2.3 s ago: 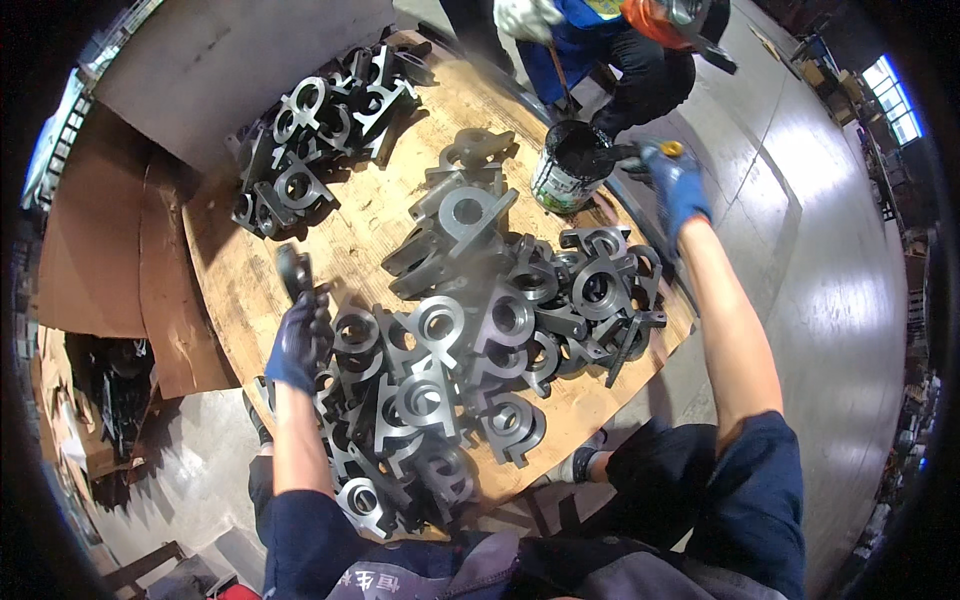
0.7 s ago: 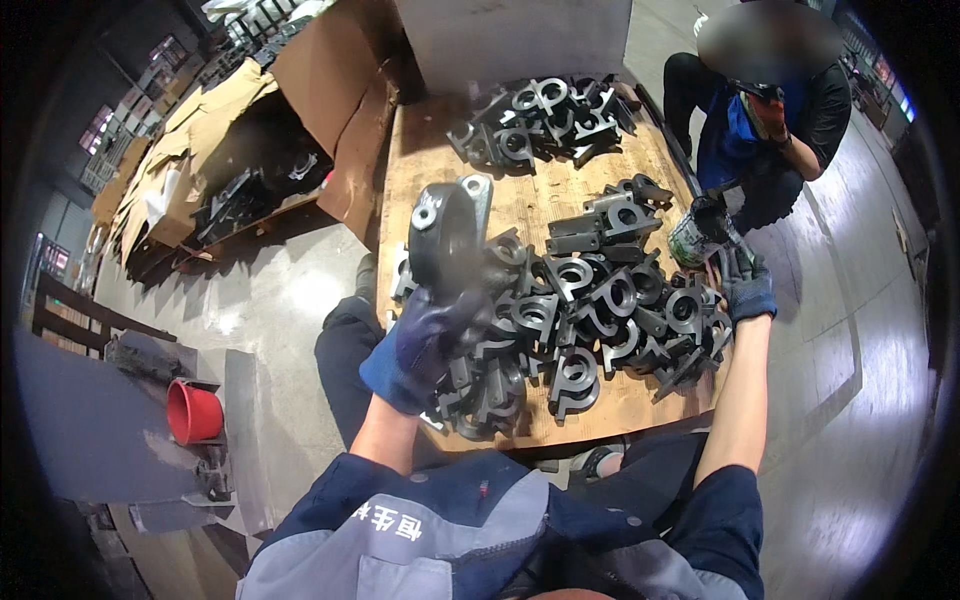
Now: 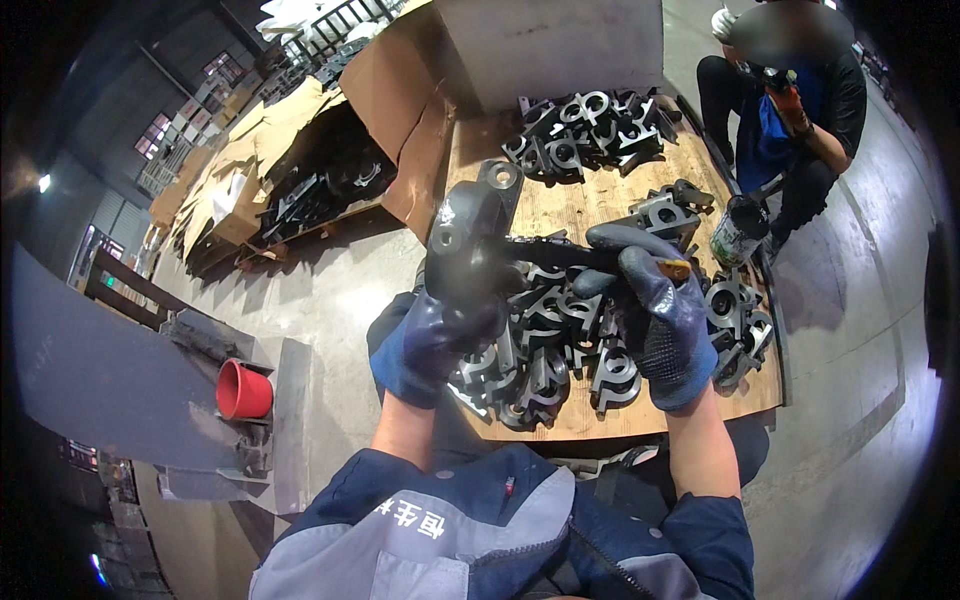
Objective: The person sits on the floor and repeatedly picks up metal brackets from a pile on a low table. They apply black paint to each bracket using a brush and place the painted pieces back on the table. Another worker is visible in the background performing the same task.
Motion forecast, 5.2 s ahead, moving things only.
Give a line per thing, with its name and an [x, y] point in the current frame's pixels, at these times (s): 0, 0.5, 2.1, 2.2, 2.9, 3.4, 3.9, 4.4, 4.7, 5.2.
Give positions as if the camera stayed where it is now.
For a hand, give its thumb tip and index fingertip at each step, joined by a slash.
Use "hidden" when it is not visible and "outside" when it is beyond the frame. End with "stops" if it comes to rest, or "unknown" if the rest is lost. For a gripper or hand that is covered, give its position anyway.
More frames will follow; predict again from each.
paintbrush with yellow handle: [585, 256] [574, 278] [570, 269] [571, 268] [566, 270] [570, 279] [579, 260] [567, 263] [623, 221] [640, 236]
metal bearing bracket: [471, 237] [473, 241] [461, 233] [461, 232] [475, 236] [478, 241] [479, 237] [475, 237] [497, 253] [606, 333]
left hand: [497, 298]/[506, 275] [493, 299]/[498, 286] [492, 291]/[494, 272] [491, 291]/[493, 272] [499, 292]/[506, 281] [498, 295]/[506, 286] [511, 292]/[508, 266] [501, 290]/[502, 265] [499, 294]/[490, 259] [560, 361]/[571, 312]
right hand: [638, 252]/[603, 236] [608, 275]/[578, 259] [612, 268]/[563, 248] [610, 270]/[563, 249] [594, 302]/[586, 258] [589, 309]/[580, 269] [597, 298]/[589, 253] [582, 308]/[585, 255] [647, 265]/[652, 224] [662, 279]/[662, 241]

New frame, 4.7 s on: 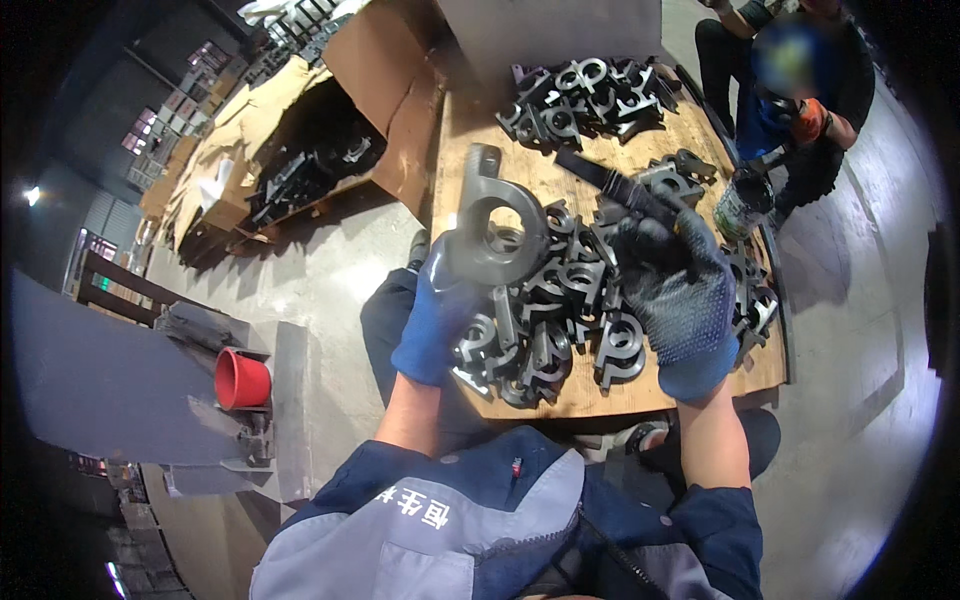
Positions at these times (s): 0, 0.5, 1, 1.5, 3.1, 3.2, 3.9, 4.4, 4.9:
paintbrush with yellow handle: [630, 192] [646, 207] [657, 223] [650, 207] [738, 241] [736, 239] [725, 232] [729, 231] [696, 227]
metal bearing bracket: [492, 228] [611, 309] [597, 313] [463, 281] hidden hidden hidden hidden hidden
metal bearing bracket: [559, 124] [559, 124] [559, 124] hidden [563, 121] [566, 122] [543, 159] [543, 139] [492, 203]
left hand: [497, 272]/[485, 235] [563, 340]/[573, 288] [566, 350]/[558, 316] [432, 307]/[433, 283] [558, 125]/[544, 121] [559, 126]/[550, 121] [531, 188]/[532, 182] [527, 157]/[530, 158] [514, 244]/[532, 247]
right hand: [656, 240]/[661, 195] [670, 253]/[670, 212] [684, 254]/[673, 222] [664, 261]/[675, 217] [765, 249]/[755, 242] [761, 246]/[750, 236] [753, 243]/[740, 230] [741, 248]/[747, 235] [686, 249]/[694, 205]

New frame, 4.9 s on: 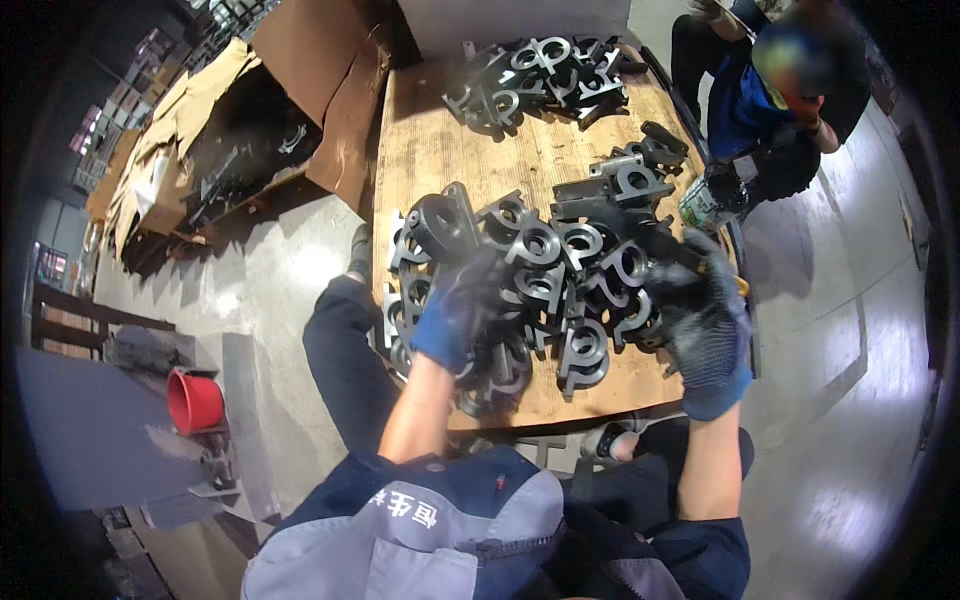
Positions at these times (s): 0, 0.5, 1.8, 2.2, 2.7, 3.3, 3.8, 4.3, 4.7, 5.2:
paintbrush with yellow handle: [687, 258] [567, 296] [583, 319] [590, 308] [576, 299] [566, 293] [569, 296] [590, 297] [561, 322] [552, 270]
metal bearing bracket: [449, 229] [421, 250] [424, 244] [418, 239] [418, 238] [431, 238] [428, 236] [417, 243] [434, 247] [436, 236]
left hand: [470, 257]/[490, 259] [443, 301]/[442, 258] [474, 308]/[461, 280] [471, 299]/[465, 272] [473, 297]/[466, 268] [479, 302]/[478, 270] [466, 305]/[469, 271] [467, 312]/[461, 281] [464, 305]/[469, 281] [476, 289]/[475, 263]
right hand: [673, 280]/[689, 235] [618, 305]/[578, 270] [634, 333]/[589, 289] [644, 319]/[589, 279] [622, 304]/[568, 269] [634, 302]/[561, 264] [635, 316]/[556, 264] [640, 310]/[587, 269] [610, 354]/[570, 291] [581, 317]/[558, 264]

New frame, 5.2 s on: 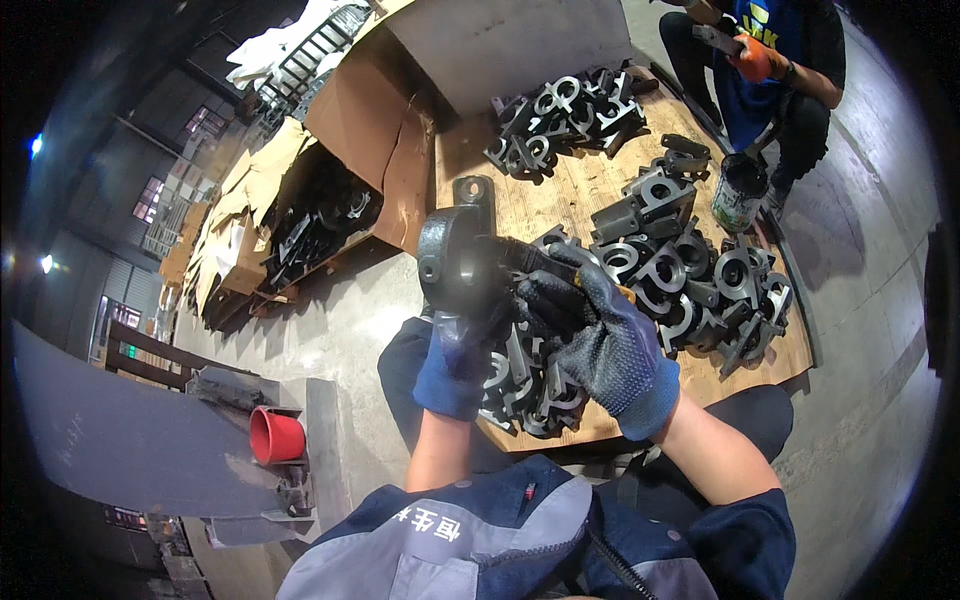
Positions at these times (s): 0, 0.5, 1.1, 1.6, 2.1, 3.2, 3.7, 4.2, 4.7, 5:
paintbrush with yellow handle: [547, 264] [555, 259] [552, 274] [649, 212] [661, 166] [544, 314] [545, 340] [542, 333] [536, 345] [579, 316]
metal bearing bracket: [459, 252] [467, 248] [466, 251] [471, 244] [516, 272] [475, 313] [478, 330] [482, 330] [477, 332] [494, 312]
left hand: [499, 293]/[500, 275] [509, 289]/[498, 264] [506, 300]/[506, 274] [485, 291]/[465, 264] [464, 270]/[472, 230] [445, 278]/[442, 269] [466, 317]/[450, 293] [465, 308]/[455, 297] [481, 323]/[458, 287] [468, 285]/[459, 276]
right hand: [576, 297]/[555, 259] [579, 285]/[557, 246] [585, 295]/[551, 267] [692, 236]/[664, 204] [733, 209]/[696, 177] [568, 334]/[551, 301] [560, 363]/[524, 317] [553, 361]/[527, 320] [560, 369]/[517, 325] [581, 337]/[553, 288]

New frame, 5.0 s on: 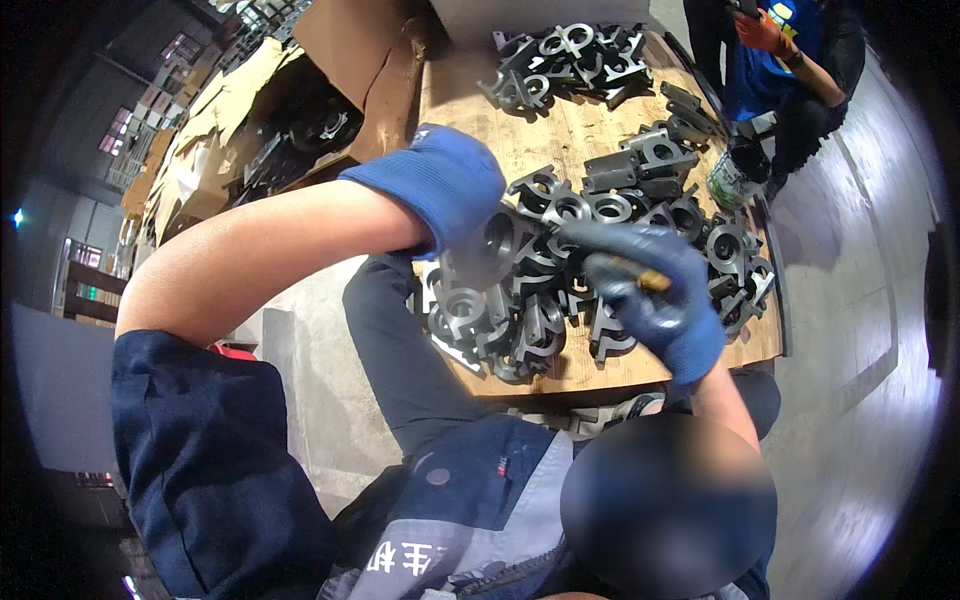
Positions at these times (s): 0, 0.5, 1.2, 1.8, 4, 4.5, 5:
paintbrush with yellow handle: [600, 258] [796, 182] [741, 132] [683, 118] [512, 278] [515, 331] [494, 314]
metal bearing bracket: [486, 244] [563, 203] hidden hidden hidden hidden hidden
small folding stool: hidden hidden hidden [543, 418] [336, 347] [343, 294] [376, 283]
left hand: [459, 210]/[448, 200] [549, 223]/[549, 214] [410, 281]/[402, 275] [494, 412]/[489, 409] [349, 327]/[347, 329] [343, 278]/[345, 279] [409, 280]/[419, 278]
right hand: [598, 283]/[576, 223] [802, 181]/[795, 162] [747, 141]/[746, 117] [715, 148]/[701, 128] [508, 284]/[524, 276] [493, 334]/[530, 339] [499, 322]/[537, 308]

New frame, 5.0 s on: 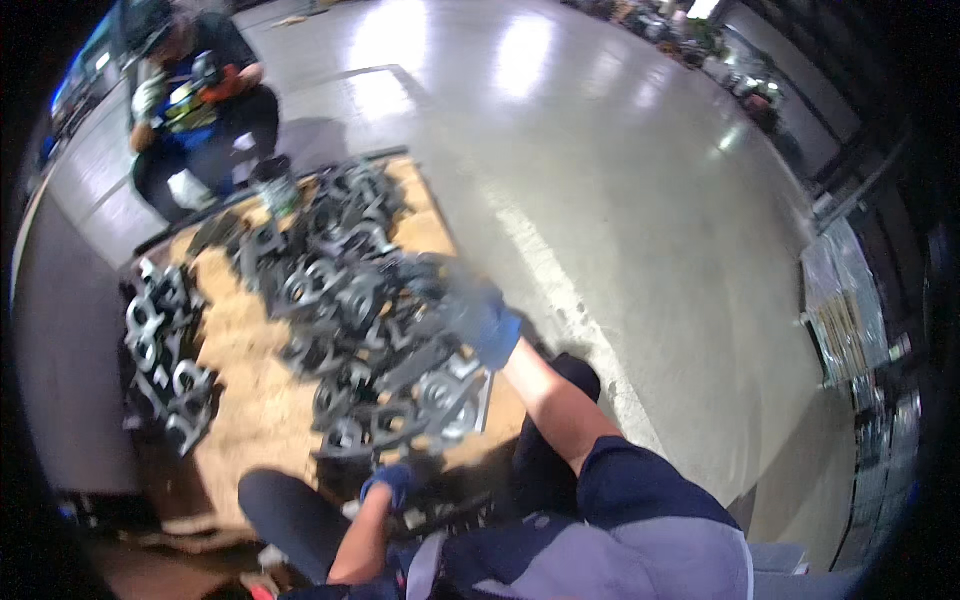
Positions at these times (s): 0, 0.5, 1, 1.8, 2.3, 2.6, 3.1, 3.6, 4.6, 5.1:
paintbrush with yellow handle: [450, 292] [418, 302] [310, 205] [300, 149] [304, 155] [315, 177] [305, 204] [226, 329] [203, 373] [216, 377]
metal bearing bracket: hidden hidden hidden [165, 394] [160, 392] [161, 396] [221, 395] [116, 376] [140, 384] [137, 381]
small folding stool: [442, 502] hidden hidden hidden hidden hidden hidden [367, 515] stops
left hand: [425, 476]/[417, 473] [369, 456]/[360, 445] [231, 358]/[235, 364] [216, 419]/[196, 388] [191, 405]/[187, 394] [194, 409]/[191, 413] [238, 418]/[244, 421] [175, 417]/[180, 401] [180, 435]/[187, 404] [178, 424]/[185, 402]
right hand: [459, 271]/[435, 263] [451, 309]/[431, 292] [324, 184]/[310, 189] [293, 152]/[298, 151] [302, 158]/[298, 157] [298, 178]/[301, 164] [329, 196]/[311, 194] [273, 290]/[241, 300] [229, 338]/[203, 352] [245, 351]/[220, 361]

